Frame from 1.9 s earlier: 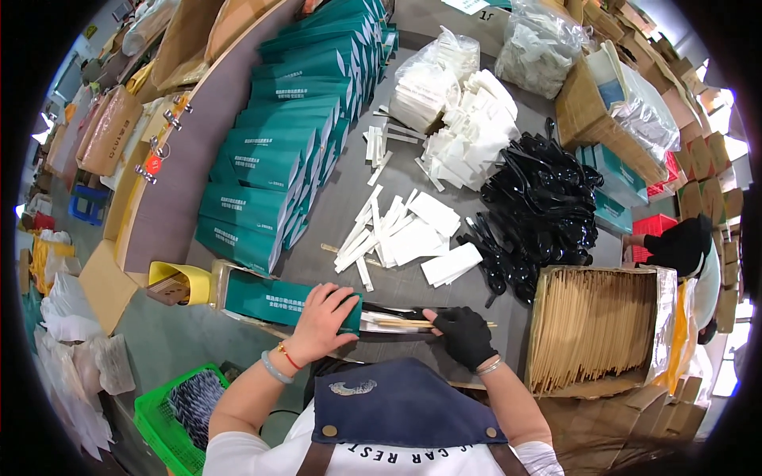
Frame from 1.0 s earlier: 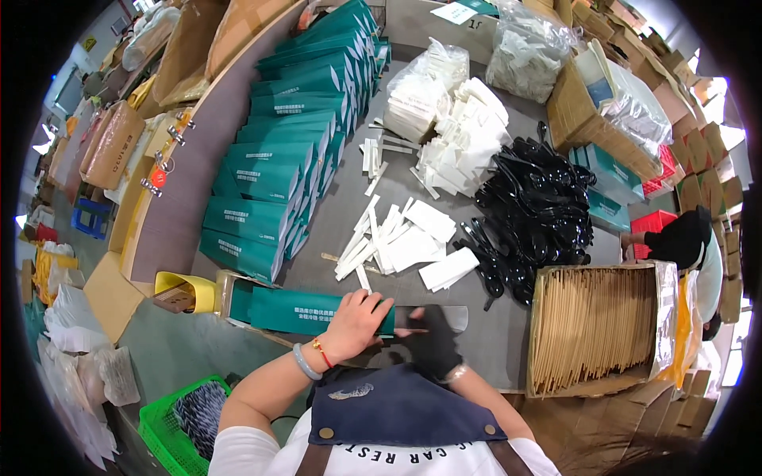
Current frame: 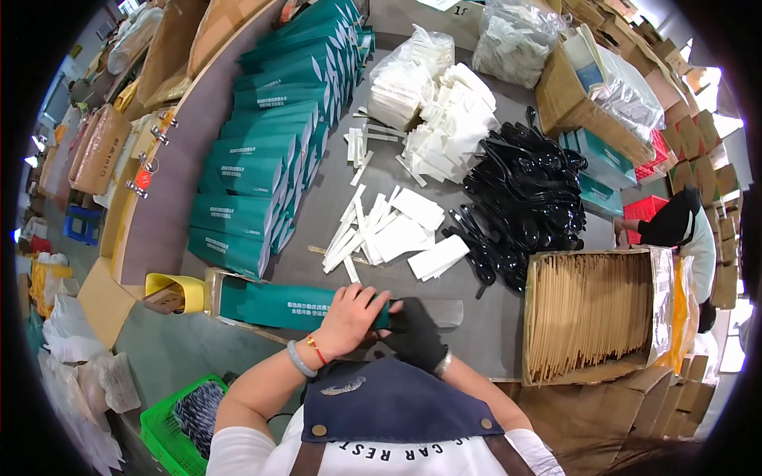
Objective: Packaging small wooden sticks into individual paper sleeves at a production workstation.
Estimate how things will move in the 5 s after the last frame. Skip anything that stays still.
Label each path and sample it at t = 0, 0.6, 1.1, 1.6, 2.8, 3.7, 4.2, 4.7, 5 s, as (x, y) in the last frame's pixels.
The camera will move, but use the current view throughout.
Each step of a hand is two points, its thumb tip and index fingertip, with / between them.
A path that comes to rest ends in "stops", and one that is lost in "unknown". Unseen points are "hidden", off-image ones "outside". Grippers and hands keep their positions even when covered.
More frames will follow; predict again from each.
metal loading scoop: (431, 313) (416, 312) (364, 317) (399, 312) (399, 312) (399, 312) (399, 312) (398, 314) (416, 303)
green paper sleeve: (313, 307) (226, 218) (226, 218) (226, 218) (226, 218) (226, 218) (226, 218) (226, 218) hidden
green paper sleeve: hidden (287, 312) (282, 308) (281, 308) (281, 308) (288, 310) (311, 310) (296, 305) (221, 223)
wooden chopsticks: hidden hidden hidden hidden (482, 228) (402, 319) (396, 320) hidden hidden
folded white napkin: hidden hidden hidden hidden (400, 304) (371, 316) hidden hidden hidden
black plastic spoon: hidden hidden hidden hidden (482, 274) (380, 312) (391, 306) hidden hidden
left hand: (373, 330)/(388, 300) (321, 288)/(311, 263) (351, 316)/(327, 279) (337, 257)/(331, 255) (377, 307)/(380, 295) (356, 338)/(359, 301) (372, 335)/(381, 297) (359, 318)/(372, 311) (304, 268)/(298, 249)
right hand: (385, 335)/(397, 312) (433, 334)/(443, 300) (379, 339)/(385, 304) (573, 326)/(581, 323) (484, 265)/(499, 252) (404, 331)/(390, 310) (402, 325)/(409, 320) (405, 332)/(412, 300) (431, 326)/(444, 292)

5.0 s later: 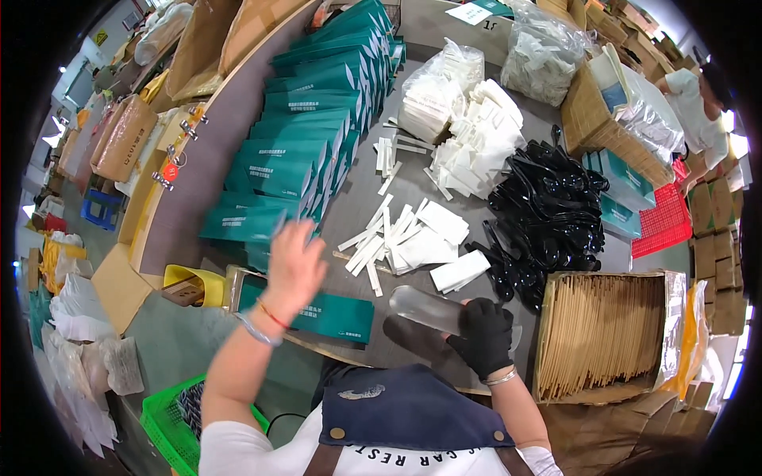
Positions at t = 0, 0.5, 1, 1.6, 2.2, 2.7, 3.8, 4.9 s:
metal loading scoop: (441, 314) (406, 330) (423, 327) (423, 327) (423, 327) (423, 327) (412, 330) (391, 325)
green paper sleeve: (310, 312) (301, 309) (300, 308) (300, 308) (300, 308) (300, 308) (318, 316) (252, 213)
wooden chopsticks: hidden hidden hidden (617, 326) (502, 244) (413, 317) hidden hidden
folded white napkin: hidden hidden hidden (420, 247) (411, 323) (403, 332) hidden hidden
black plastic spoon: hidden hidden hidden hidden (499, 290) (415, 325) hidden hidden
left hand: (328, 271)/(323, 253) (373, 325)/(347, 282) (359, 265)/(354, 262) (410, 259)/(403, 245) (390, 324)/(398, 310) (375, 354)/(387, 335) (375, 339)/(396, 325) (369, 293)/(359, 267)
right hand: (448, 338)/(464, 306) (412, 351)/(424, 319) (569, 333)/(574, 331) (593, 354)/(595, 352) (503, 279)/(517, 271) (438, 340)/(442, 321) (411, 346)/(423, 315) (403, 337)/(412, 304)

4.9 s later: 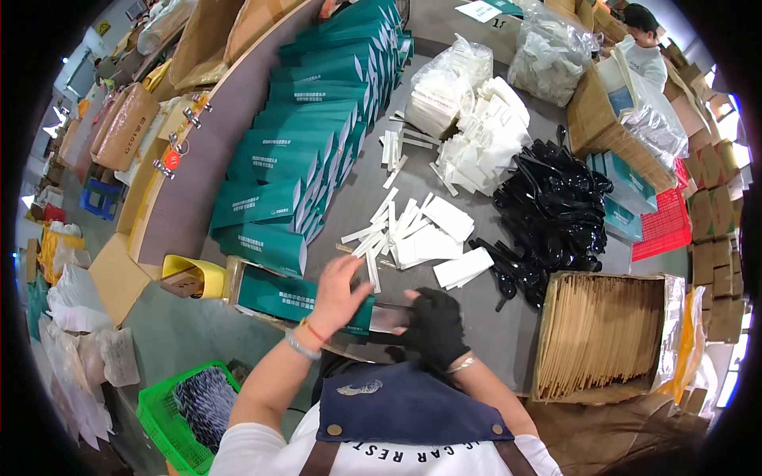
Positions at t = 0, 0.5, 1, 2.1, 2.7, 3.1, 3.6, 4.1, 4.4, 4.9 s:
metal loading scoop: (395, 319) (435, 320) (435, 320) (435, 320) (435, 320) (419, 321) (469, 321) (441, 313) stops
green paper sleeve: (300, 299) (301, 303) (301, 303) (301, 303) (322, 306) (326, 304) (243, 233) (241, 230) (248, 229) (251, 229)
wooden chopsticks: hidden hidden (606, 307) (427, 294) (400, 323) (349, 290) (290, 247) (300, 240) hidden hidden
folded white napkin: hidden hidden (422, 257) (406, 323) hidden hidden hidden hidden hidden hidden
black plastic spoon: hidden hidden hidden (419, 321) (400, 315) hidden hidden hidden hidden hidden
left hand: (370, 287)/(361, 261) (395, 253)/(394, 249) (407, 268)/(409, 254) (375, 346)/(390, 320) (381, 339)/(390, 301) (384, 322)/(405, 307) (288, 271)/(279, 214) (314, 240)/(285, 215) (292, 236)/(269, 213) (313, 250)/(269, 212)
right hand: (404, 332)/(413, 299) (579, 352)/(585, 351) (578, 327)/(579, 325) (438, 320)/(440, 304) (414, 334)/(409, 315) (407, 332)/(424, 305) (455, 331)/(473, 306) (451, 340)/(470, 315) (449, 338)/(470, 313) (474, 318)/(483, 316)

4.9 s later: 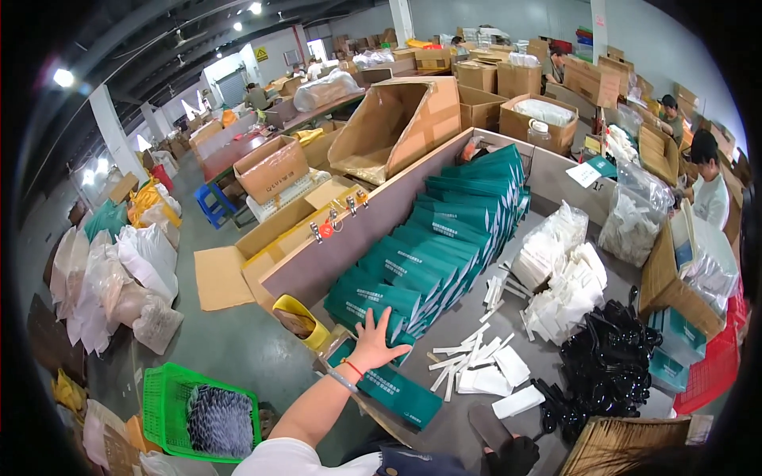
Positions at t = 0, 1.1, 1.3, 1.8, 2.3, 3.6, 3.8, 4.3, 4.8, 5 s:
metal loading scoop: (491, 427) (488, 417) (485, 420) (460, 406) (487, 420) stops
wooden chopsticks: hidden hidden hidden hidden hidden (544, 390) (529, 392) (496, 414) (455, 434) (456, 437)
folded white napkin: hidden hidden hidden hidden hidden (491, 382) (477, 415) (460, 430) (447, 420) hidden
black plastic spoon: hidden hidden hidden hidden hidden (544, 402) (539, 389) (471, 431) (459, 427) (458, 426)
left hand: (407, 349)/(384, 306) (420, 351)/(426, 320) (432, 418)/(433, 386) (433, 415)/(428, 377) (447, 368)/(443, 366) (474, 390)/(480, 384) (464, 407)/(471, 404) (427, 441)/(448, 425) (416, 429)/(436, 402) (431, 438)/(456, 411)
right hand: (513, 445)/(521, 443) (486, 451)/(509, 429) (481, 455)/(502, 432) (440, 440)/(459, 416) outside (555, 403)/(557, 399) (543, 408)/(547, 403) (497, 430)/(499, 424) (479, 449)/(477, 436) (464, 444)/(467, 435)

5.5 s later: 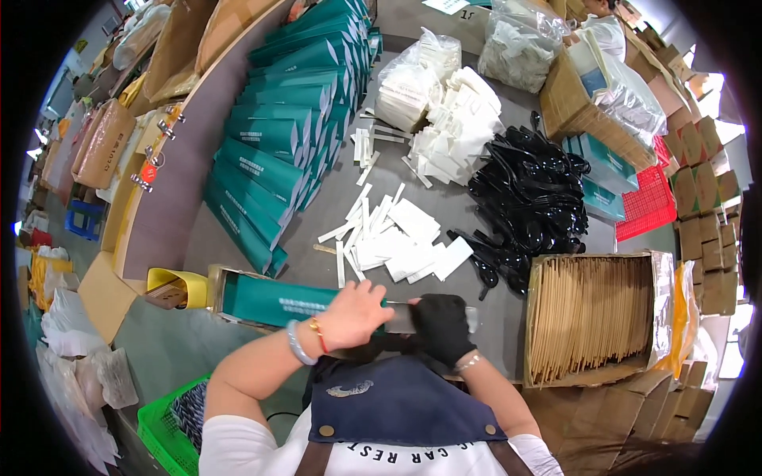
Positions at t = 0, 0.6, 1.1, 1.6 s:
green paper sleeve: (304, 306) (235, 225) stops
left hand: (360, 327)/(378, 316) (355, 315)/(326, 275) (339, 270)/(328, 267) (394, 268)/(390, 259)
right hand: (407, 336)/(414, 305) (417, 339)/(423, 305) (528, 309)/(539, 301) (574, 339)/(583, 333)

